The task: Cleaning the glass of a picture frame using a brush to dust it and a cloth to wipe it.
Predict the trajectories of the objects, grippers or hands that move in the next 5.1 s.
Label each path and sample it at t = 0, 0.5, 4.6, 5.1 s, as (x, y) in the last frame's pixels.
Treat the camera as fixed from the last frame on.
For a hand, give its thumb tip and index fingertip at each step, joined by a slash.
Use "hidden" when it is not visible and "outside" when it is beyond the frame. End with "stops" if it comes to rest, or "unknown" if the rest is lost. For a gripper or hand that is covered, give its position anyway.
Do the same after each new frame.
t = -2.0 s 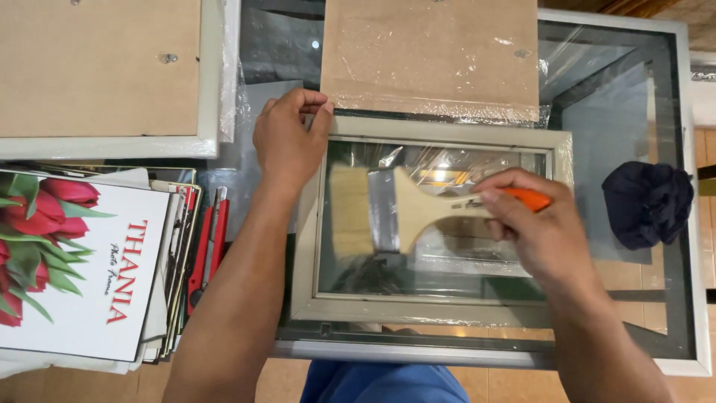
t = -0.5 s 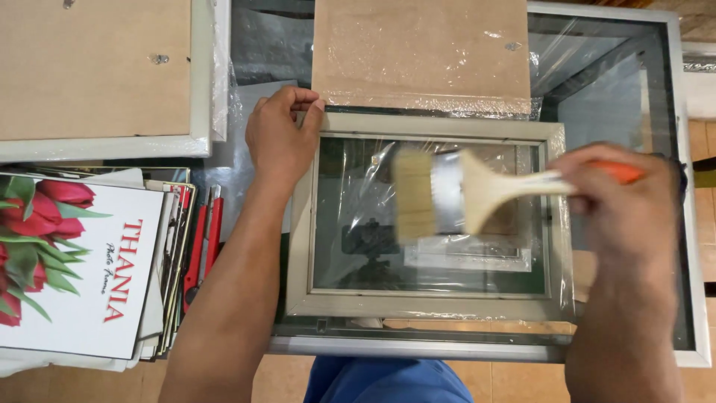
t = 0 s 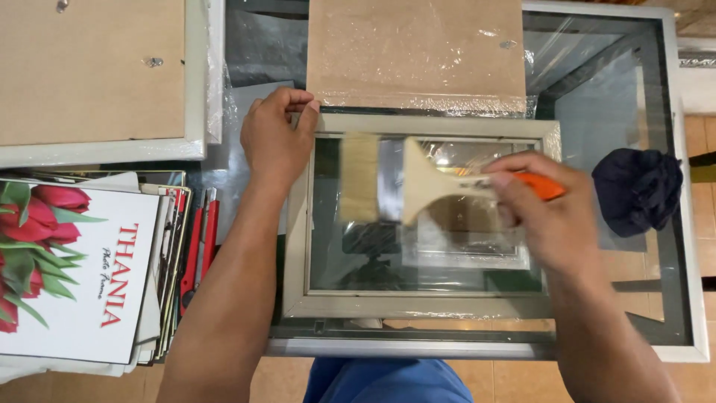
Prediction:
wide paintbrush with orange-tipped handle: (427, 181) (580, 180) hidden (568, 168)
right hand: (508, 179)/(498, 175) (666, 150)/(658, 145) unknown

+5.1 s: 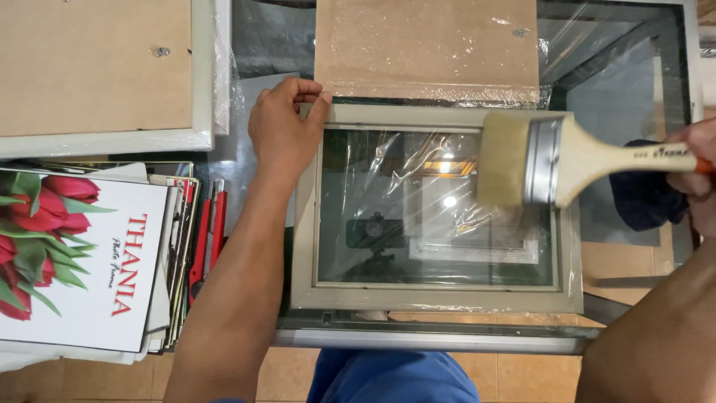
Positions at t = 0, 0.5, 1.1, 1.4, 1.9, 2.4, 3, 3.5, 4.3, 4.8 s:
wide paintbrush with orange-tipped handle: (582, 160) (556, 183) (534, 190) (518, 154) (495, 171) (476, 182) (452, 177) (434, 147) (426, 188) (454, 223)
left hand: (325, 98)/(318, 96) (325, 99)/(318, 96) (326, 100)/(321, 97) (328, 98)/(322, 96) (327, 101)/(322, 98) (346, 109)/(329, 115) (335, 102)/(328, 104) (332, 99)/(327, 100) stops
right hand: (702, 131)/(679, 141) (664, 142)/(639, 152) (637, 134)/(613, 146) (617, 123)/(601, 133) (583, 139)/(563, 144) (560, 151)/(543, 154) (532, 149)/(515, 152) (510, 147)/(492, 138) (499, 163)/(483, 168) (517, 179)/(502, 187)

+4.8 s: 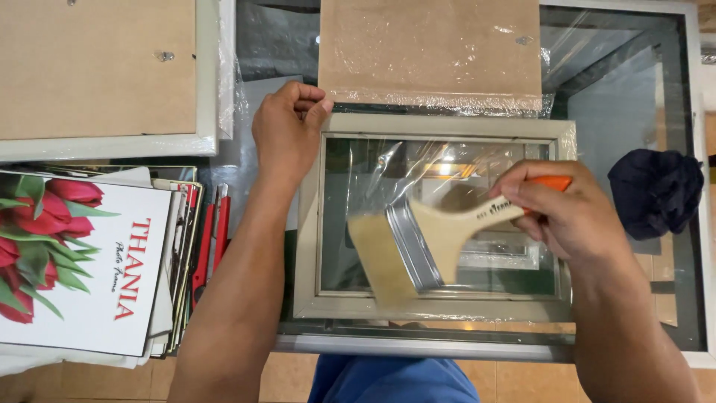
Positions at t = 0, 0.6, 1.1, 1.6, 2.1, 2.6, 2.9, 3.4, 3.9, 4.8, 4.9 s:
wide paintbrush with orange-tipped handle: (447, 232) (459, 167) (503, 244) (539, 159) (503, 179) (649, 194) (406, 217) (564, 202) (616, 187) (513, 192) (423, 221)
right hand: (511, 189)/(496, 197) (537, 157)/(524, 158) (567, 181)/(551, 192) (637, 133)/(620, 141) (592, 154)/(579, 158) outside (483, 194)/(471, 194) (660, 176)/(645, 171) (706, 185)/(689, 169) (598, 167)/(580, 171) (501, 192)/(486, 196)

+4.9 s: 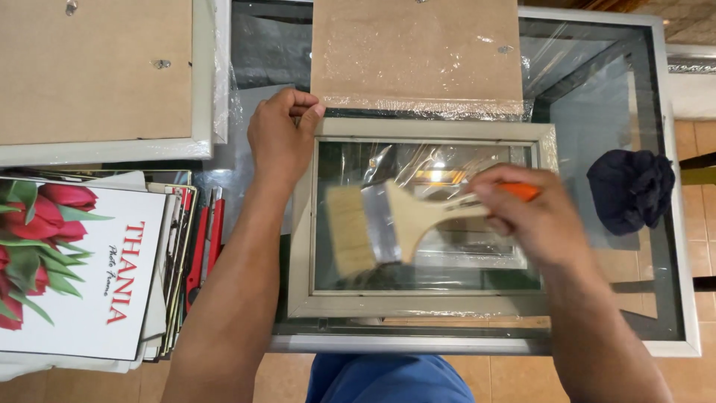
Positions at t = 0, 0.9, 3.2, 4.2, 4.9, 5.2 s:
wide paintbrush with orange-tipped handle: (416, 217) (521, 193) (605, 179) (577, 173) (552, 181) (534, 190)
right hand: (490, 188)/(476, 192) (602, 140)/(584, 147) (699, 163)/(674, 182) (685, 142)/(660, 154) (650, 147)/(627, 159) (631, 138)/(607, 150)

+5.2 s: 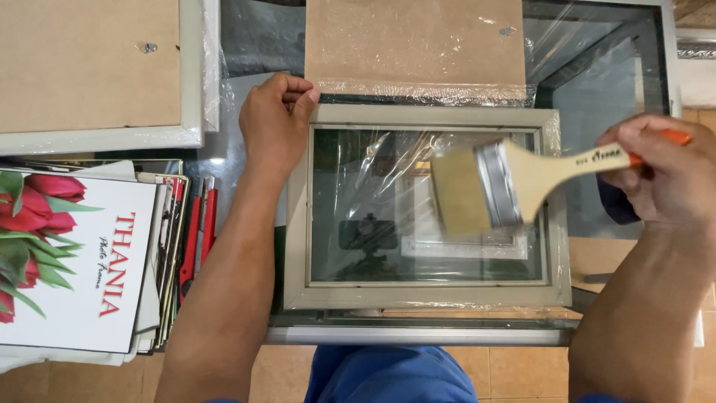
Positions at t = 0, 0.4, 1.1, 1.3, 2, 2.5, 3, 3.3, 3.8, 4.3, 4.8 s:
wide paintbrush with orange-tipped handle: (535, 177) (527, 241) (504, 224) (516, 123) (495, 125) (463, 139) (439, 203) (450, 154) (445, 132) (430, 140) (420, 194)
right hand: (635, 122)/(611, 135) (596, 168)/(577, 182) (572, 159)/(556, 171) (606, 105)/(589, 112) (584, 116)/(568, 120) (547, 126)/(532, 129) (511, 161)/(498, 166) (529, 143)/(516, 141) (518, 135)/(507, 130) (505, 142)/(492, 138) (490, 165)/(478, 166)

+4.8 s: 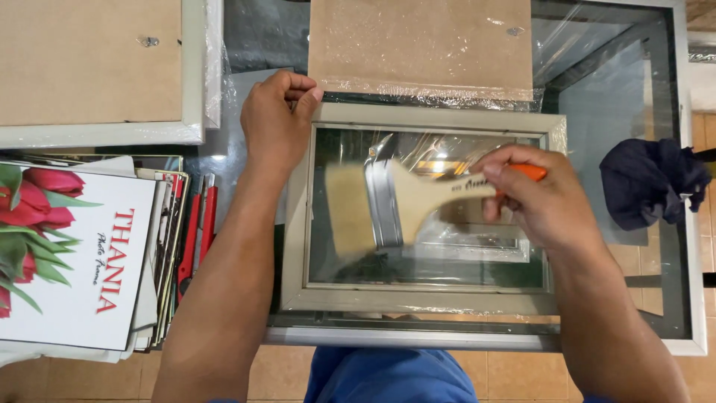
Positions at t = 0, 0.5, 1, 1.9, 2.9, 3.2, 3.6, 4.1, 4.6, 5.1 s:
wide paintbrush with orange-tipped handle: (418, 198) (431, 222) (440, 252) (493, 220) (578, 186) (431, 178) (539, 172) (536, 175) (558, 172) (412, 212)
right hand: (490, 171)/(478, 171) (499, 179)/(485, 181) (498, 200)/(484, 206) (580, 191)/(561, 184) (699, 158)/(673, 158) (508, 168)/(499, 170) (640, 151)/(626, 144) (624, 150)/(616, 143) (644, 147)/(627, 145) (489, 205)/(477, 199)

